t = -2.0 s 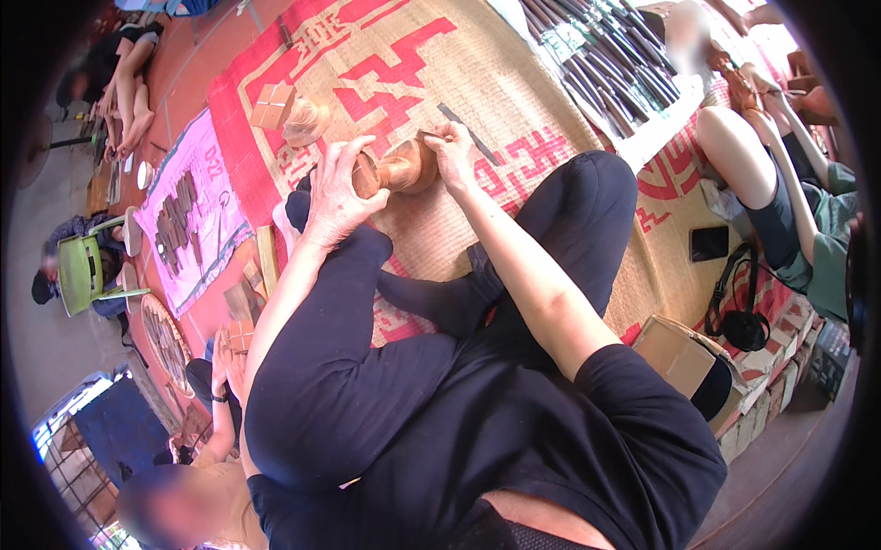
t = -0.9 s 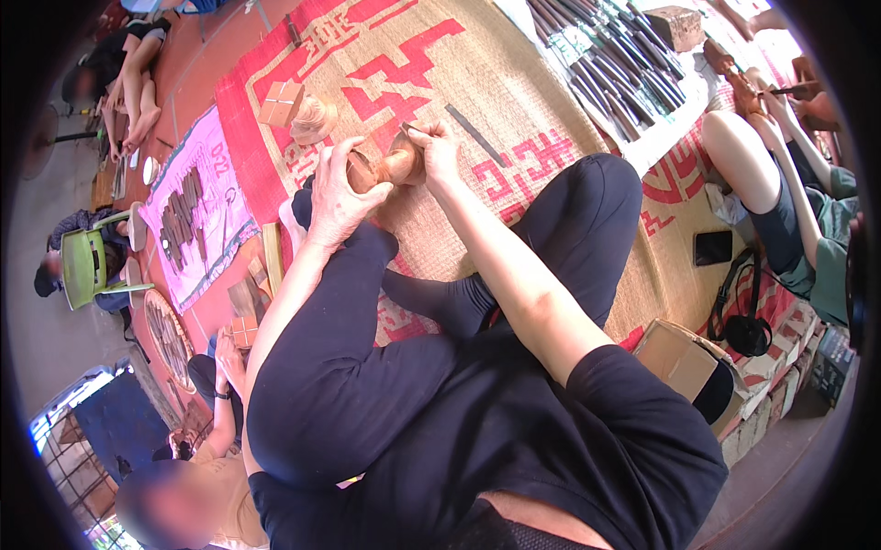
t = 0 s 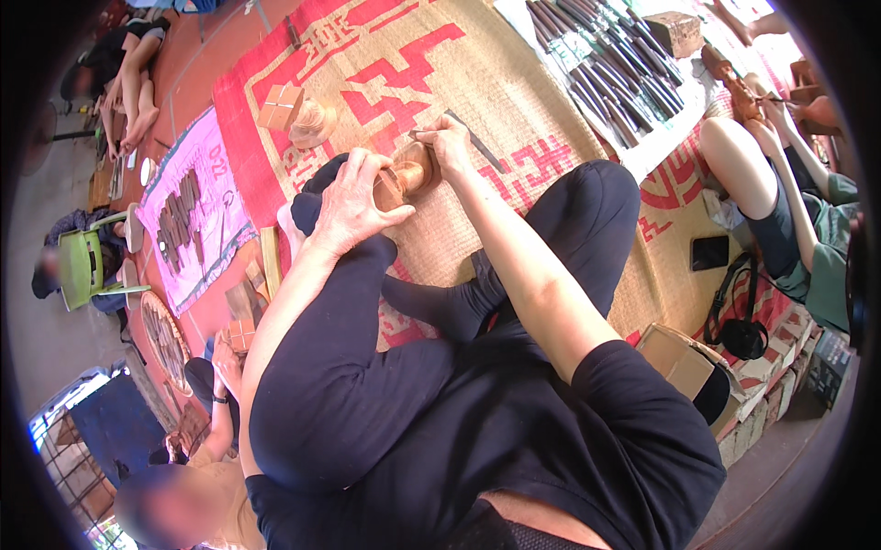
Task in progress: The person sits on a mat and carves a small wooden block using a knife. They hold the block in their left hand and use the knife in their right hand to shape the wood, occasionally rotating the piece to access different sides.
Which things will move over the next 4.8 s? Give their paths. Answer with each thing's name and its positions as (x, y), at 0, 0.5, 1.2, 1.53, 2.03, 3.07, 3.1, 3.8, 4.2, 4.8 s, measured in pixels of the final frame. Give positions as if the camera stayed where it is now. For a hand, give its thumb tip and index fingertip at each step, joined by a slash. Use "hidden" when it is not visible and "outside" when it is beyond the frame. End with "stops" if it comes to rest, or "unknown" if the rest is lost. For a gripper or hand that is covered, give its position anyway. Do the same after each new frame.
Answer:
carved wooden figurine: (405, 175) (407, 172) (397, 178) (396, 167) (400, 169) (397, 168) (399, 169) (352, 138) (342, 142) (419, 171)
small carving knife: (423, 132) (427, 132) (424, 150) (439, 171) (434, 177) (423, 152) (429, 158) (477, 190) (475, 184) (492, 183)
left hand: (402, 211)/(384, 163) (401, 207)/(384, 161) (400, 207)/(381, 163) (392, 197)/(372, 156) (395, 196)/(375, 155) (394, 194)/(372, 153) (393, 192)/(372, 153) (323, 154)/(294, 103) (305, 152)/(234, 42) (413, 162)/(371, 143)
right hand: (418, 134)/(427, 130) (420, 133)/(431, 133) (427, 147)/(428, 145) (440, 172)/(439, 169) (434, 174)/(433, 172) (427, 149)/(431, 145) (429, 160)/(432, 156) (469, 184)/(470, 185) (470, 178)/(473, 177) (487, 174)/(490, 175)

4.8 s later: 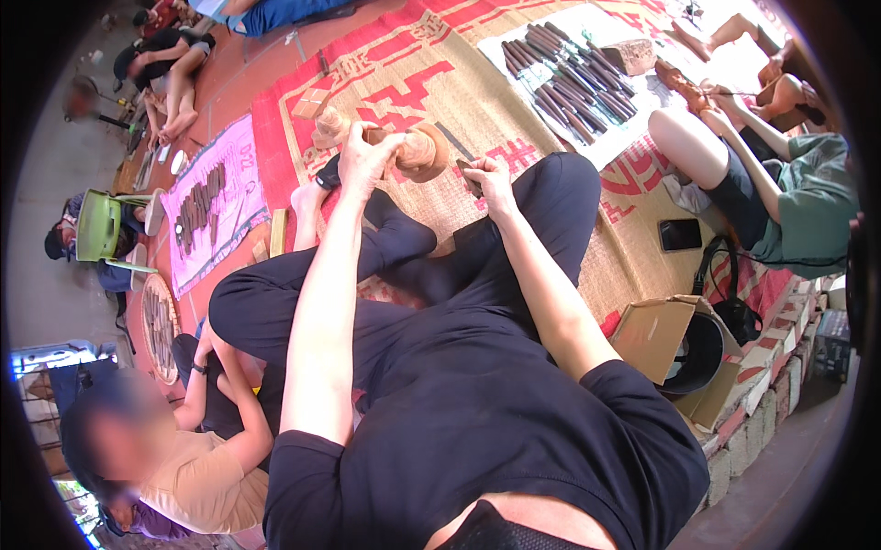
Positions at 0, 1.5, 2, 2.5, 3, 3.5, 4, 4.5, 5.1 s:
small carving knife: (469, 176) (443, 188) (443, 190) (441, 186) (439, 196) (440, 181) (439, 167) (435, 180) (456, 175)
left hand: (402, 136)/(374, 128) (384, 147)/(361, 149) (391, 146)/(368, 145) (388, 146)/(364, 147) (392, 141)/(366, 144) (387, 143)/(362, 148) (389, 142)/(362, 148) (392, 143)/(368, 123) (414, 128)/(387, 106)
right hand: (465, 169)/(468, 170) (441, 179)/(445, 179) (446, 184)/(447, 183) (441, 182)/(443, 182) (443, 191)/(443, 188) (440, 178)/(441, 176) (439, 170)/(442, 168) (433, 176)/(435, 173) (453, 172)/(452, 169)

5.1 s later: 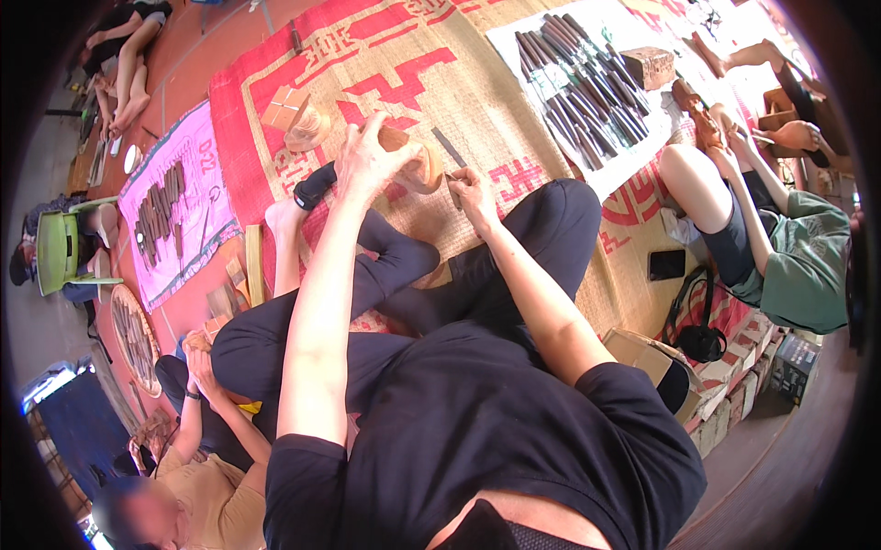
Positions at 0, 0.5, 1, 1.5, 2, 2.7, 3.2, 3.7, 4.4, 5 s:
carved wooden figurine: (412, 159) (402, 165) (399, 163) (394, 163) (392, 161) (398, 159) (395, 158) (403, 158) (403, 174) (406, 170)
small carving knife: (453, 187) (428, 143) (430, 143) (424, 145) (422, 152) (445, 192) (444, 199) (426, 168) (452, 148) (454, 157)
left hand: (419, 150)/(385, 115) (408, 166)/(367, 151) (400, 162)/(361, 149) (396, 160)/(359, 150) (396, 160)/(359, 148) (395, 157)/(360, 145) (392, 152)/(354, 139) (404, 189)/(390, 119) (395, 166)/(353, 156) (399, 157)/(359, 149)
right hand: (450, 184)/(449, 179) (431, 150)/(430, 145) (433, 151)/(430, 147) (429, 148)/(430, 147) (431, 156)/(428, 154) (442, 189)/(443, 186) (446, 199)/(445, 195) (440, 171)/(437, 171) (447, 153)/(447, 148) (448, 160)/(448, 160)

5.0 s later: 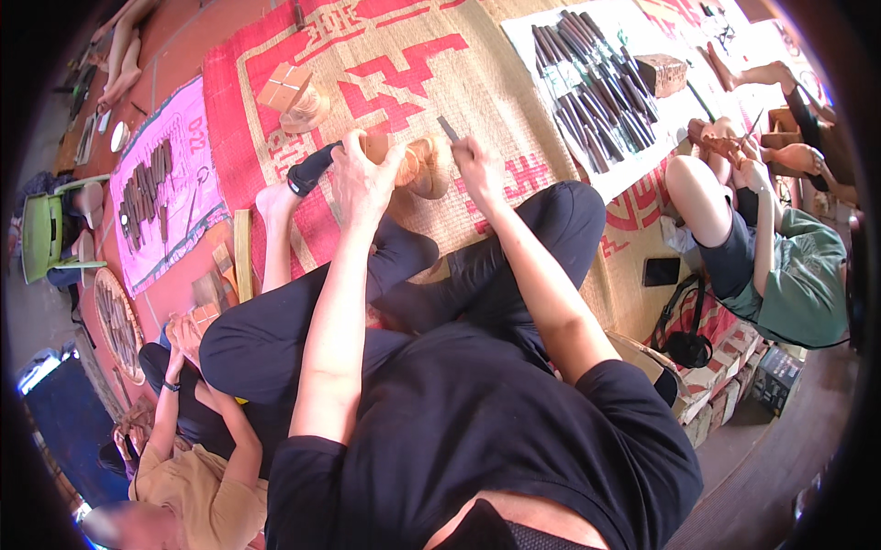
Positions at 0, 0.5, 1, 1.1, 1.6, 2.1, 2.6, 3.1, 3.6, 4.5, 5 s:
carved wooden figurine: (409, 161) (409, 161) (409, 161) (411, 160) (410, 161) (409, 163) (405, 162) (409, 163) (408, 162) (407, 163) (413, 119)
small carving knife: (458, 148) (449, 165) (446, 159) (439, 158) (433, 173) (440, 193) (442, 189) (445, 165) (442, 161) (438, 174) (456, 216)
left hand: (403, 147)/(360, 136) (402, 145)/(360, 133) (405, 144)/(365, 130) (406, 143)/(365, 130) (404, 145)/(363, 133) (403, 148)/(364, 133) (399, 145)/(360, 131) (405, 144)/(365, 129) (403, 145)/(364, 130) (405, 147)/(364, 132) (424, 113)/(394, 75)
right hand: (452, 152)/(451, 151) (447, 172)/(449, 169) (448, 167)/(447, 165) (444, 164)/(443, 161) (440, 175)/(439, 168) (441, 188)/(438, 184) (445, 190)/(444, 187) (446, 176)/(445, 173) (443, 171)/(441, 166) (440, 183)/(442, 174) (455, 209)/(453, 206)

